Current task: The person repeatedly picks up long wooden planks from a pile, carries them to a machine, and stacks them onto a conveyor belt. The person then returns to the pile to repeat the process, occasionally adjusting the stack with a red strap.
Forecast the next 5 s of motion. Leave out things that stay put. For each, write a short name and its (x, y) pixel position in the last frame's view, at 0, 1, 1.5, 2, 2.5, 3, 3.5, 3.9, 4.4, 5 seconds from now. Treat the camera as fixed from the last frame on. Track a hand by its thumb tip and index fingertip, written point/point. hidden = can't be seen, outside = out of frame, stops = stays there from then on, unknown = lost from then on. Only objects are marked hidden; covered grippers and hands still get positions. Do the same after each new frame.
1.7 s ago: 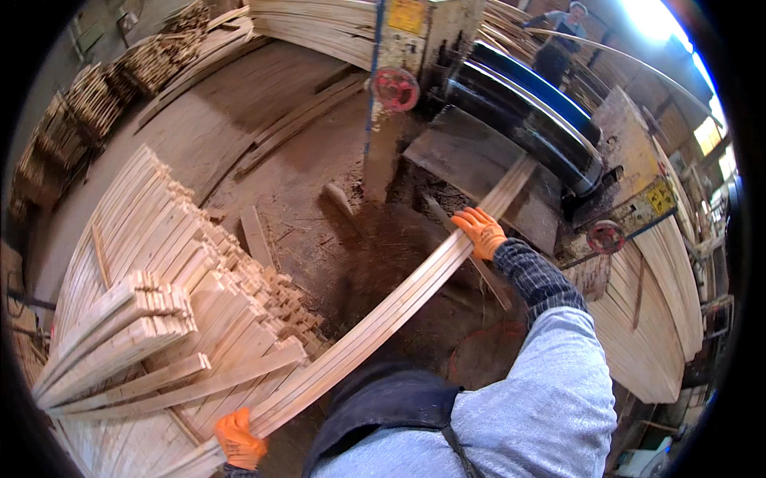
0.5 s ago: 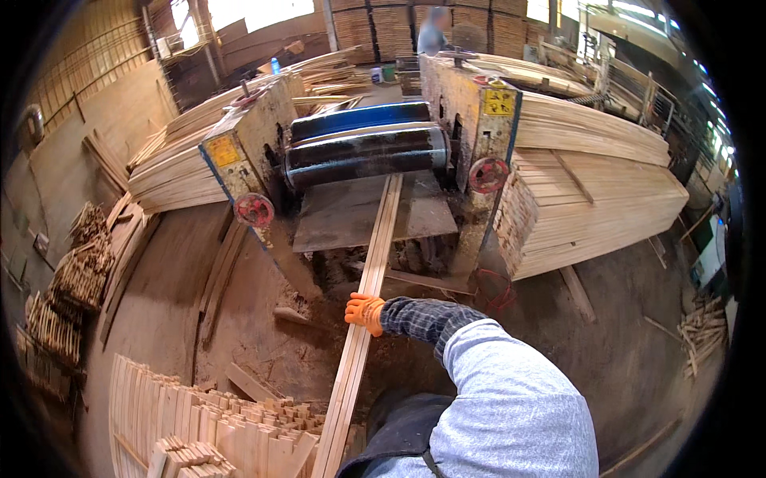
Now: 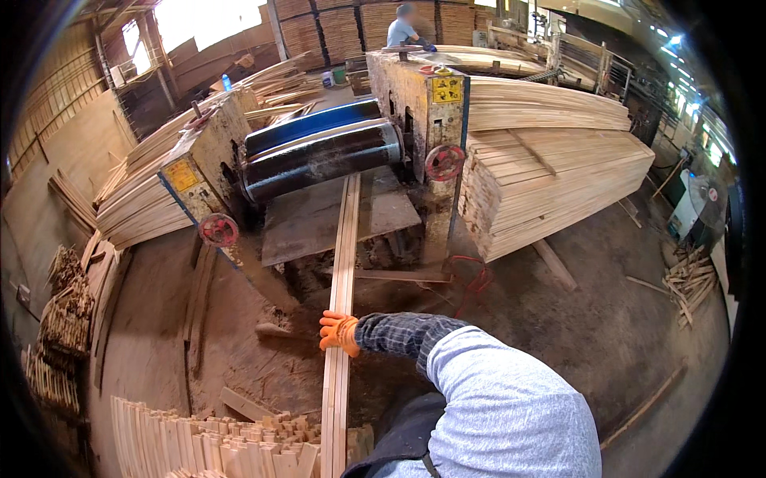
bundle of long wooden strips: (336, 370) (336, 324) (336, 324) hidden hidden hidden hidden hidden hidden hidden
left hand: outside (385, 434)/(377, 427) (449, 341)/(444, 324) (581, 227)/(579, 204) (590, 210)/(580, 192) (633, 184)/(628, 171) (637, 166)/(630, 155) (642, 155)/(636, 145) (642, 152)/(638, 147) (643, 155)/(638, 152)
right hand: (356, 350)/(326, 349) (419, 355)/(393, 334) (550, 273)/(550, 258) (622, 313)/(626, 317) (658, 245)/(662, 246) (666, 266)/(667, 273) (668, 206)/(670, 208) (665, 182)/(665, 185) (662, 175)/(662, 177) (652, 144)/(651, 144)

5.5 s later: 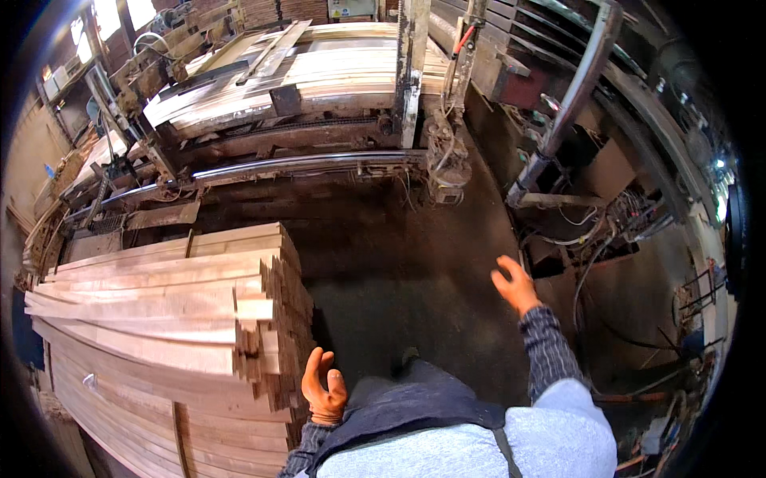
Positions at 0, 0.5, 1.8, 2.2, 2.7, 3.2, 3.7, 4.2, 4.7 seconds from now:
row of flat wooden planks: (311, 69) (311, 69) (330, 100) (321, 103) (305, 90) (291, 82) (291, 82) hidden hidden
left hand: (332, 367)/(316, 348) (288, 204)/(272, 196) (285, 87)/(282, 92) (289, 83)/(284, 86) (292, 81)/(280, 76) (283, 193)/(266, 195) (374, 359)/(372, 368) (459, 408)/(457, 404) outside
right hand: (495, 273)/(501, 261) (334, 130)/(335, 122) (356, 55)/(365, 61) (363, 62)/(370, 66) (348, 67)/(351, 64) (343, 90)/(350, 78) (340, 89)/(348, 84) (148, 239)/(140, 222) (167, 449)/(150, 433)

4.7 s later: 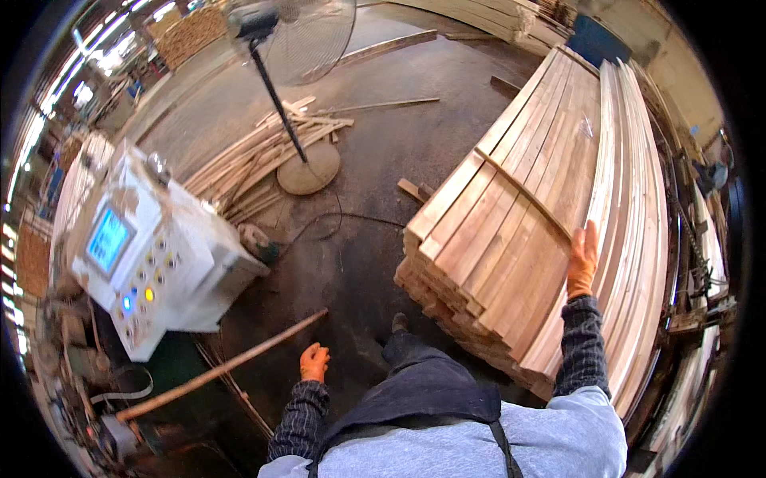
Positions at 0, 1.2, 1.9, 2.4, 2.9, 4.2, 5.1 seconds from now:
left hand: (322, 346)/(317, 342) (396, 123)/(394, 127) (442, 55)/(439, 54) (410, 75)/(406, 76) (445, 29)/(448, 30) outside outside
right hand: (580, 233)/(591, 221) (456, 214)/(481, 207) (491, 160)/(490, 165) (514, 49)/(516, 55) (520, 41)/(522, 46) (511, 5)/(514, 3) (510, 8)/(512, 6)

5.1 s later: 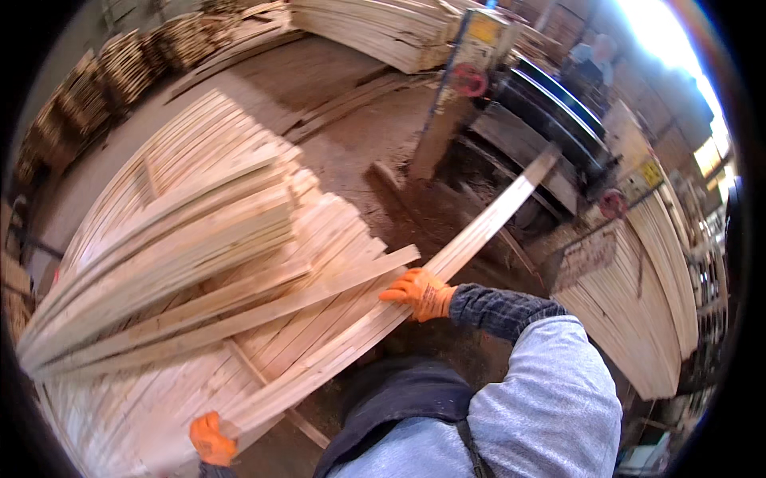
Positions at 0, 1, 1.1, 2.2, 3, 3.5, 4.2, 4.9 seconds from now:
bundle of long wooden strips: (359, 335) (372, 361) (374, 360) (503, 193) stops
bundle of long wooden strips: (197, 325) (197, 325) (197, 325) (141, 352) (159, 342) (156, 365) (227, 329) (256, 320)
left hand: (234, 436)/(217, 422) (308, 425)/(280, 400) (298, 432)/(269, 409) (309, 426)/(282, 403) (171, 335)/(176, 345) (179, 363)/(178, 368) (203, 351)/(194, 353) (411, 307)/(402, 306)
right hand: (410, 315)/(381, 293) (447, 280)/(416, 271) (451, 276)/(421, 266) (251, 299)/(217, 282) (271, 287)/(260, 271) (294, 302)/(285, 282) (247, 342)/(228, 308) (277, 330)/(243, 302)

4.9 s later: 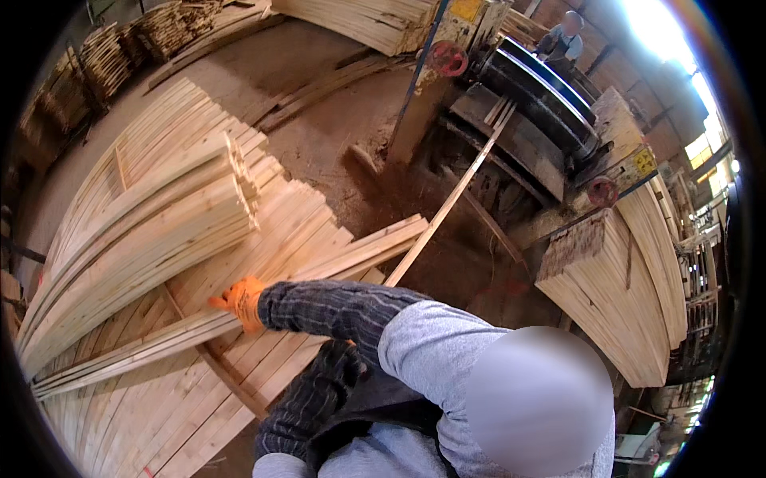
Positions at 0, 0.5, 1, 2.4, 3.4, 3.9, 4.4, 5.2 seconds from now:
bundle of long wooden strips: (467, 179) (469, 176) (449, 141) hidden hidden hidden hidden hidden
bundle of long wooden strips: (227, 317) (243, 308) (176, 345) (407, 260) (367, 298) (314, 342) (313, 351) (394, 268)
left hand: (389, 301)/(380, 299) (437, 244)/(433, 247) (285, 392)/(274, 381) (280, 378)/(262, 356) (313, 373)/(284, 345) (343, 326)/(312, 290) (324, 356)/(298, 329) (320, 370)/(298, 342)
right hand: (249, 327)/(214, 299) (252, 323)/(218, 298) (234, 331)/(208, 301) (478, 219)/(460, 187) (457, 217)/(432, 196) (390, 270)/(355, 248) (431, 233)/(397, 219) (429, 237)/(399, 216)

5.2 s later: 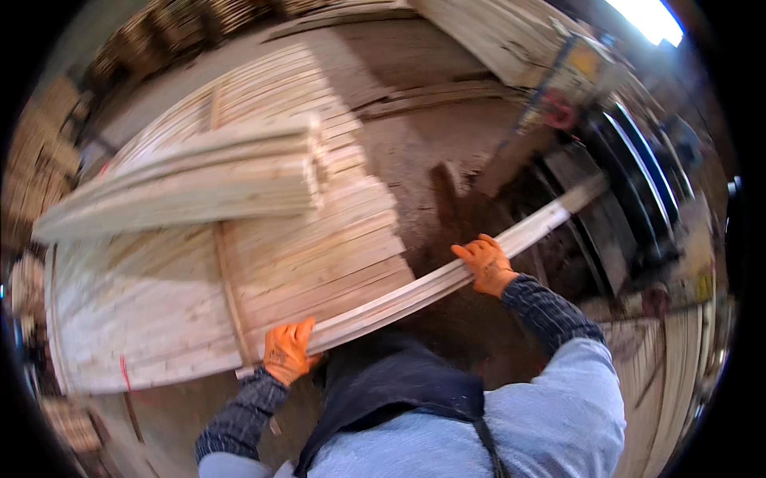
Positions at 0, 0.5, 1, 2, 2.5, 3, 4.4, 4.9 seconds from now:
bundle of long wooden strips: (413, 296) (528, 234) (584, 192) (565, 184) (539, 159) hidden hidden hidden
bundle of long wooden strips: hidden hidden hidden hidden (180, 217) (144, 228) (153, 306) (232, 297)
left hand: (317, 355)/(309, 323) (398, 307)/(393, 276) (439, 277)/(434, 244) (352, 289)/(339, 265) (168, 209)/(167, 223) (140, 219)/(155, 217) (296, 352)/(301, 330) (164, 304)/(159, 276)
right hand: (472, 277)/(452, 246) (501, 242)/(495, 225) (512, 223)/(508, 208) (537, 224)/(534, 197) (330, 171)/(333, 167) (309, 199)/(321, 182) (233, 330)/(209, 287) (467, 301)/(439, 263)

